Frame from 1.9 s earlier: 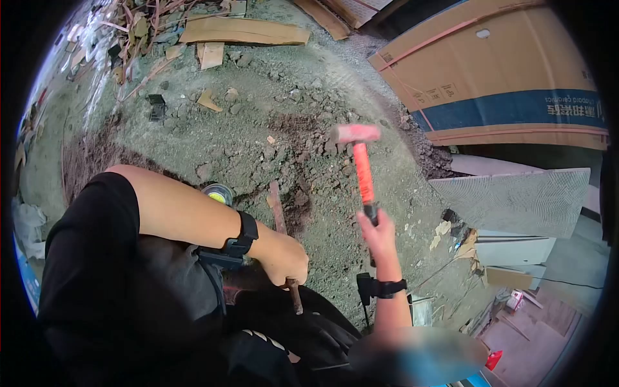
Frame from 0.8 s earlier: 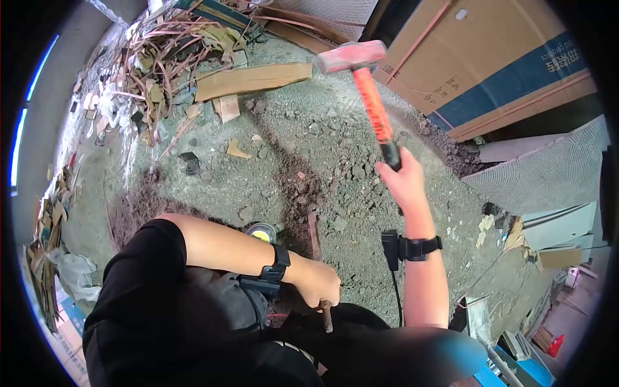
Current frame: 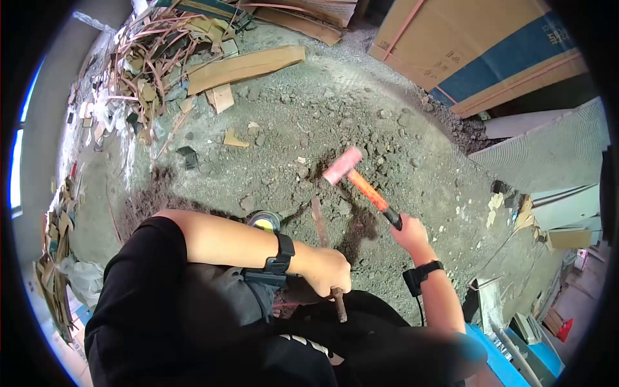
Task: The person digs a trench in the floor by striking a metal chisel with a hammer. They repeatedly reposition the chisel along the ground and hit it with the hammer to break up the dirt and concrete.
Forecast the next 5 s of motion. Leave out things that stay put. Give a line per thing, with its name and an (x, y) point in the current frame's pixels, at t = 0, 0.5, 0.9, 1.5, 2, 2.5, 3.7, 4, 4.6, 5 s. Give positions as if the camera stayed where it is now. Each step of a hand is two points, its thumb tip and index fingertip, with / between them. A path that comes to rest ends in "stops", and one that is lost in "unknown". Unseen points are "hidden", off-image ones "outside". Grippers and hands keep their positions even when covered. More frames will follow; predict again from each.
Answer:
red sledge hammer with orange handle: (360, 184) (374, 199) (373, 193) stops
rusty metal chisel: (328, 256) (291, 210) (310, 199) (284, 201) (310, 205) (277, 182) (296, 193) (260, 180) (254, 197) (275, 184)
small tan cardboard scrap: (233, 139) (233, 139) (233, 139) (233, 139) (233, 139) (225, 134) (229, 135) (226, 132) stops
left hand: (326, 291)/(332, 289) (311, 242)/(313, 236) (319, 234)/(321, 231) (311, 224)/(312, 220) (304, 248)/(306, 244) (293, 213)/(294, 208) (307, 237)/(298, 230) (270, 215)/(270, 210) (283, 225)/(275, 221) (291, 211)/(296, 208)
right hand: (393, 229)/(401, 223) (390, 234)/(399, 228) (388, 221)/(395, 220) (388, 219)/(398, 218) (386, 220)/(396, 218) (387, 220)/(396, 217) (385, 222)/(394, 220) (385, 222)/(394, 220) (387, 218)/(395, 215) (379, 214)/(387, 211)

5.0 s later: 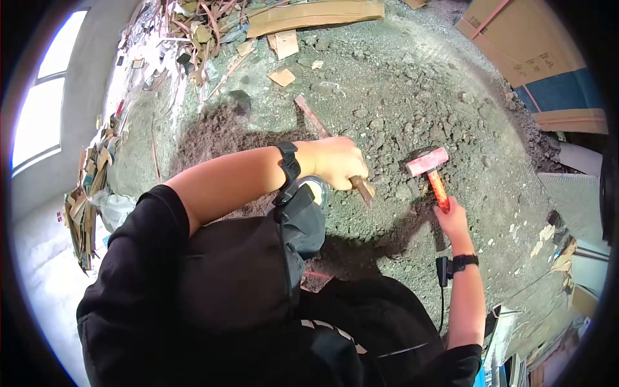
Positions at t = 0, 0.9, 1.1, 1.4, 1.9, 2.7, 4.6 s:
red sledge hammer with orange handle: (435, 180) (404, 217) (396, 202) (411, 215) (428, 203) (425, 189) (444, 214)
rusty metal chisel: (332, 147) (330, 132) (329, 128) (326, 125) (328, 124) (325, 123) hidden
left hand: (344, 182)/(351, 180) (351, 165)/(348, 158) (347, 157)/(347, 149) (346, 153)/(344, 146) stops
right hand: (437, 208)/(445, 206) (411, 234)/(420, 225) (393, 222)/(401, 204) (405, 224)/(412, 209) (405, 200)/(411, 189) (422, 203)/(428, 192) (446, 240)/(448, 235)

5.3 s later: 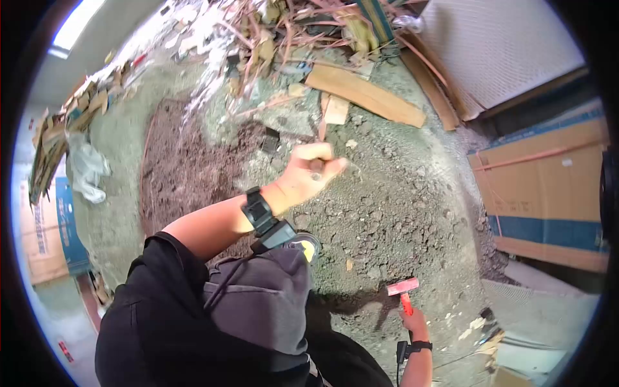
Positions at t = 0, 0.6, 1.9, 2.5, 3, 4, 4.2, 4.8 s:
red sledge hammer with orange handle: (404, 295) (405, 296) (414, 297) (418, 303) (426, 303) (414, 294) (407, 311) (377, 263)
rusty metal chisel: (318, 160) (358, 216) (373, 243) (375, 239) (367, 235) (362, 221) (365, 216) (356, 201)
small tan cardboard scrap: (324, 104) (322, 121) stops
left hand: (342, 162)/(321, 168) (369, 254)/(371, 249) (381, 271)/(383, 268) (384, 262)/(387, 257) (376, 263)/(377, 257) (367, 249)/(370, 244) (371, 241)/(373, 236) (360, 224)/(364, 222)
right hand: (400, 313)/(408, 315) (403, 315)/(412, 320) (402, 316)/(405, 318) (400, 313)/(407, 308) (408, 314)/(414, 309) (402, 305)/(409, 302) (392, 300)/(397, 294) (381, 282)/(386, 275)

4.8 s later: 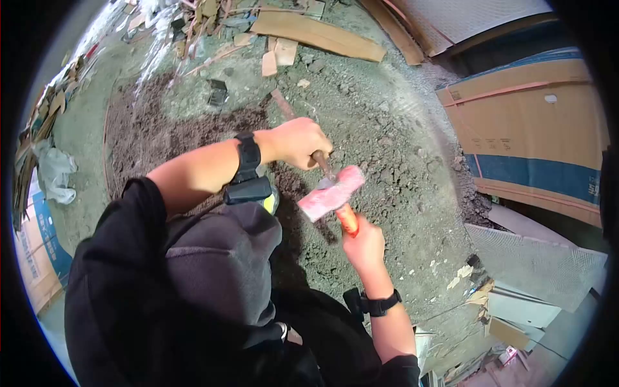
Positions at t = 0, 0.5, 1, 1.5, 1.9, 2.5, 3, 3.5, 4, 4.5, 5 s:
red sledge hammer with orange handle: (339, 204) (364, 223) (374, 232) (370, 236) (371, 257) (373, 256) (361, 190) (369, 225) (341, 133) (371, 222) (374, 258)
rusty metal chisel: (303, 134) (311, 173) (328, 199) (327, 203) (353, 277) (291, 150) (252, 167) (286, 168) (281, 168) (337, 230) (365, 266)
left hand: (311, 160)/(314, 157) (315, 207)/(318, 199) (319, 228)/(322, 216) (340, 215)/(329, 202) (353, 309)/(348, 298) (292, 155)/(290, 154) (261, 191)/(248, 183) (294, 192)/(282, 183) (290, 195)/(279, 190) (342, 256)/(337, 250) (353, 299)/(358, 298)
right hand: (346, 226)/(351, 217) (364, 241)/(370, 239) (369, 249)/(374, 248) (373, 264)/(382, 269) (367, 284)/(374, 288) (371, 284)/(378, 287) (368, 216)/(374, 227) (375, 250)/(381, 257) (341, 158)/(344, 164) (372, 250)/(378, 253) (369, 275)/(374, 274)

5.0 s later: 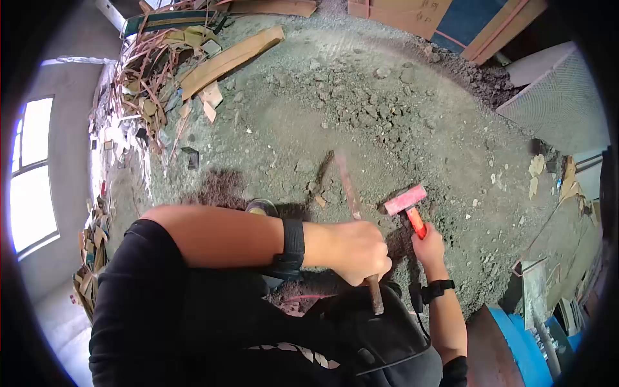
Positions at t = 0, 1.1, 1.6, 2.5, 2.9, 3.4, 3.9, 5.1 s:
red sledge hammer with orange handle: (412, 212) (467, 294) (452, 280) (421, 249) (419, 237) (415, 232) (310, 112) (384, 161)
rusty metal chisel: (359, 227) (380, 192) (371, 185) (361, 176) (330, 186) (257, 197) (246, 188) (291, 163)
left hand: (366, 274)/(370, 271) (399, 224)/(405, 220) (388, 219)/(397, 213) (377, 214)/(381, 208) (339, 219)/(345, 218) (274, 202)/(253, 199) (264, 210)/(250, 207) (318, 183)/(295, 183)
right hand: (417, 234)/(424, 230) (424, 277)/(433, 270) (419, 280)/(427, 267) (410, 267)/(414, 264) (416, 259)/(424, 257) (430, 279)/(444, 279) (336, 153)/(356, 148) (409, 203)/(428, 202)

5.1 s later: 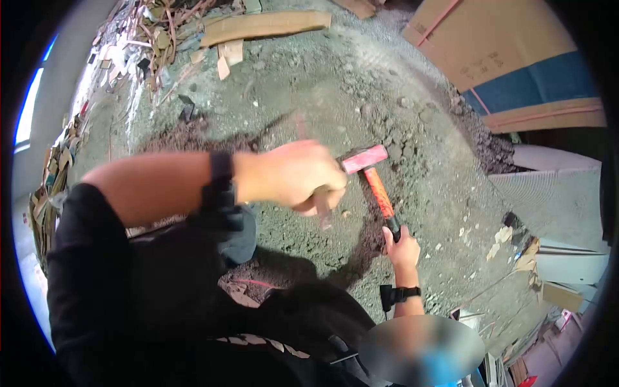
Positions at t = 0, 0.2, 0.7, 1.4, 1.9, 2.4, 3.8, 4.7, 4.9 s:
red sledge hammer with orange handle: (375, 184) (329, 135) (233, 80) (376, 152) (204, 121) (308, 153) (420, 205) (379, 213) (438, 241)
rusty metal chisel: (313, 170) (216, 156) (201, 181) (246, 172) (225, 200) (250, 201) (324, 169) (314, 175) (323, 171)
left hand: (331, 199)/(311, 192) (244, 176)/(220, 177) (228, 206)/(208, 202) (279, 204)/(275, 199) (245, 239)/(248, 232) (273, 242)/(276, 237) (346, 180)/(325, 172) (350, 192)/(354, 186) (343, 176)/(348, 172)
right hand: (385, 230)/(401, 234) (364, 169)/(383, 168) (254, 105)/(271, 105) (397, 197)/(415, 201) (223, 144)/(241, 144) (341, 192)/(359, 188) (408, 225)/(421, 218) (370, 245)/(377, 233) (399, 246)/(405, 228)

